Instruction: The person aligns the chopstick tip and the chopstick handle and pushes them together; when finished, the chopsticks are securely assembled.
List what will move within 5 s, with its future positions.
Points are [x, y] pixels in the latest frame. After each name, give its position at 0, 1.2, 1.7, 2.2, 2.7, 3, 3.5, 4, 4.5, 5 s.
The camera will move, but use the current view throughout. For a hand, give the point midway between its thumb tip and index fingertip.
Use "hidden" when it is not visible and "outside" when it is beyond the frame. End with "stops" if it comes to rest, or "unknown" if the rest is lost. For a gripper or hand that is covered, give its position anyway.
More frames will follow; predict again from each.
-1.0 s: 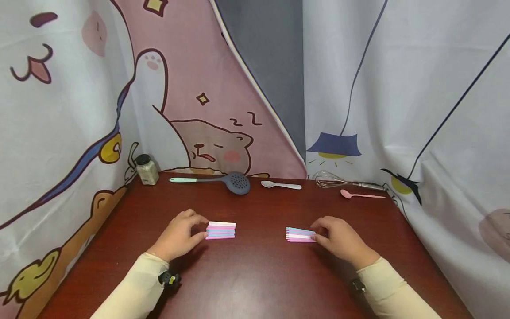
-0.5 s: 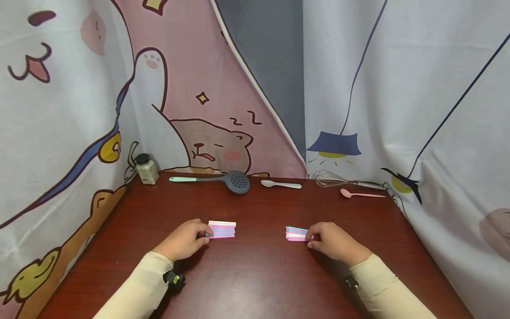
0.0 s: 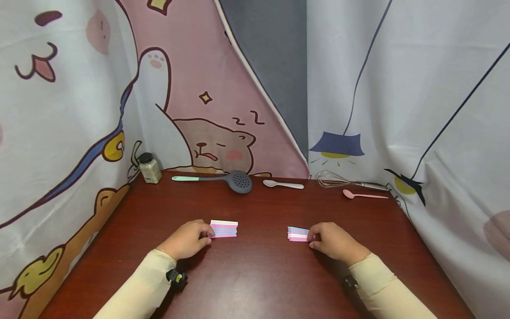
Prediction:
pink chopstick handle: [223, 236] [237, 229] [250, 223] [255, 231] stops
pink chopstick tip: [303, 240] [292, 237] [289, 225] [284, 229] stops
left hand: [217, 240] [230, 235] [245, 231] [249, 236] [248, 234] [249, 235] [249, 234] [249, 234] [246, 229] [246, 230]
right hand: [316, 245] [307, 238] [300, 228] [294, 230] stops

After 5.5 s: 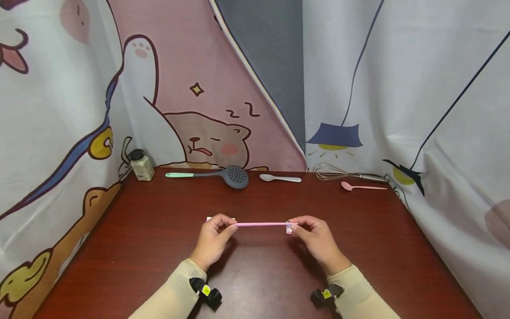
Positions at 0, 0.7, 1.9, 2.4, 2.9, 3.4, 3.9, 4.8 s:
pink chopstick handle: [249, 224] [205, 206] [191, 211] stops
pink chopstick tip: [278, 224] [233, 199] [215, 201] stops
pink chopstick handle: hidden [219, 228] [219, 228] [219, 228] [219, 228] [220, 228] [221, 229] [246, 227]
pink chopstick tip: hidden [300, 233] [300, 233] [300, 233] [300, 233] [299, 235] [295, 235] [276, 228]
left hand: [241, 225] [199, 209] [185, 213] [217, 230] [216, 230] [214, 231] [215, 231] [239, 228]
right hand: [296, 225] [312, 218] [313, 227] [313, 234] [312, 236] [316, 241] [312, 240] [292, 229]

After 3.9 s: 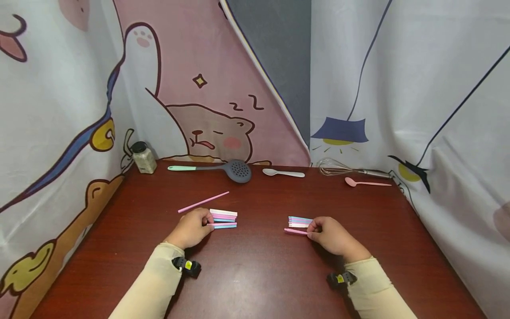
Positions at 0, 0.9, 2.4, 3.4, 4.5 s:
pink chopstick handle: [224, 223] [249, 222] [250, 221] [226, 205] [191, 202]
pink chopstick tip: [298, 231] [279, 224] [279, 222] [256, 201] [217, 194]
left hand: [217, 226] [242, 223] [242, 221] [217, 208] [183, 205]
right hand: [315, 236] [296, 225] [297, 224] [305, 217] [315, 214]

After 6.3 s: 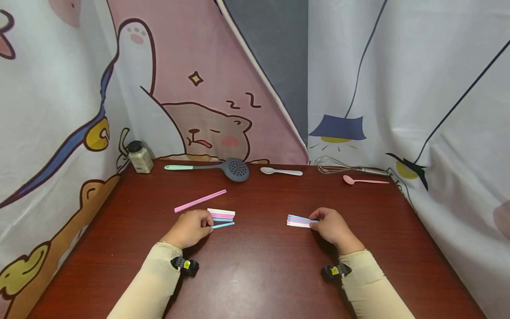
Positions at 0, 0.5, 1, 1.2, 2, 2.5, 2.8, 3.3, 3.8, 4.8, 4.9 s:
blue chopstick handle: [222, 225] [225, 229] [243, 229] [245, 225] [246, 225] [249, 223] [250, 225] [250, 225] [250, 227] [250, 220] [251, 219]
blue chopstick tip: [302, 218] [303, 217] [303, 216] [301, 213] [278, 223] [278, 225] [278, 224] [278, 225] [278, 226] [279, 221] [281, 219]
left hand: [216, 229] [220, 230] [237, 233] [240, 232] [240, 229] [244, 227] [245, 227] [245, 227] [245, 229] [245, 222] [244, 221]
right hand: [316, 223] [318, 225] [318, 224] [314, 220] [294, 226] [294, 227] [294, 227] [293, 227] [293, 227] [294, 223] [294, 222]

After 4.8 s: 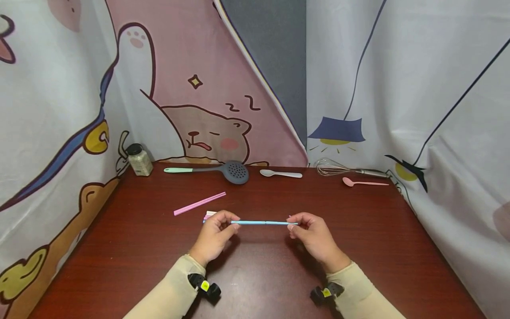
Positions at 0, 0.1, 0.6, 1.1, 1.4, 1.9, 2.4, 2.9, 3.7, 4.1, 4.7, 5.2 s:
blue chopstick handle: [249, 222] [251, 221] [250, 223] [249, 224] [247, 222] [210, 199] [185, 195] [185, 199] [185, 205] stops
blue chopstick tip: [279, 223] [280, 221] [279, 224] [278, 225] [276, 224] [240, 193] [212, 187] [211, 193] stops
left hand: [244, 224] [244, 223] [242, 225] [241, 224] [238, 222] [201, 202] [178, 198] [177, 202] [179, 204] [209, 215] [216, 225] [215, 224]
right hand: [293, 225] [294, 224] [295, 226] [294, 227] [293, 225] [299, 221] [301, 219] [302, 219] [309, 215] [312, 222] [315, 230] [317, 230]

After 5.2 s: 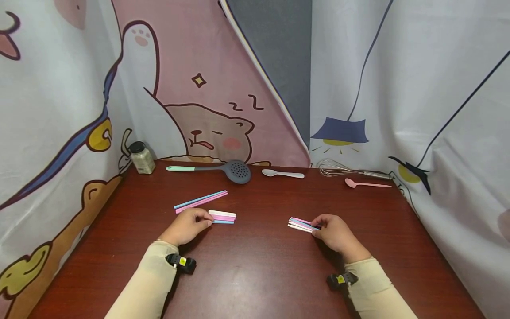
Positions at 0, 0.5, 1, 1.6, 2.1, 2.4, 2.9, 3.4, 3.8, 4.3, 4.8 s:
blue chopstick handle: [220, 222] [220, 222] [221, 225] [241, 225] [251, 224] [251, 224] [252, 225] [252, 224] [251, 224] [252, 226] [250, 222]
blue chopstick tip: [303, 224] [303, 225] [302, 226] [296, 221] [280, 227] stops
left hand: [217, 223] [215, 223] [214, 227] [235, 228] [242, 226] [242, 226] [243, 226] [244, 225] [243, 224] [244, 226] [241, 222]
right hand: [319, 231] [320, 232] [320, 233] [312, 228] [298, 228] stops

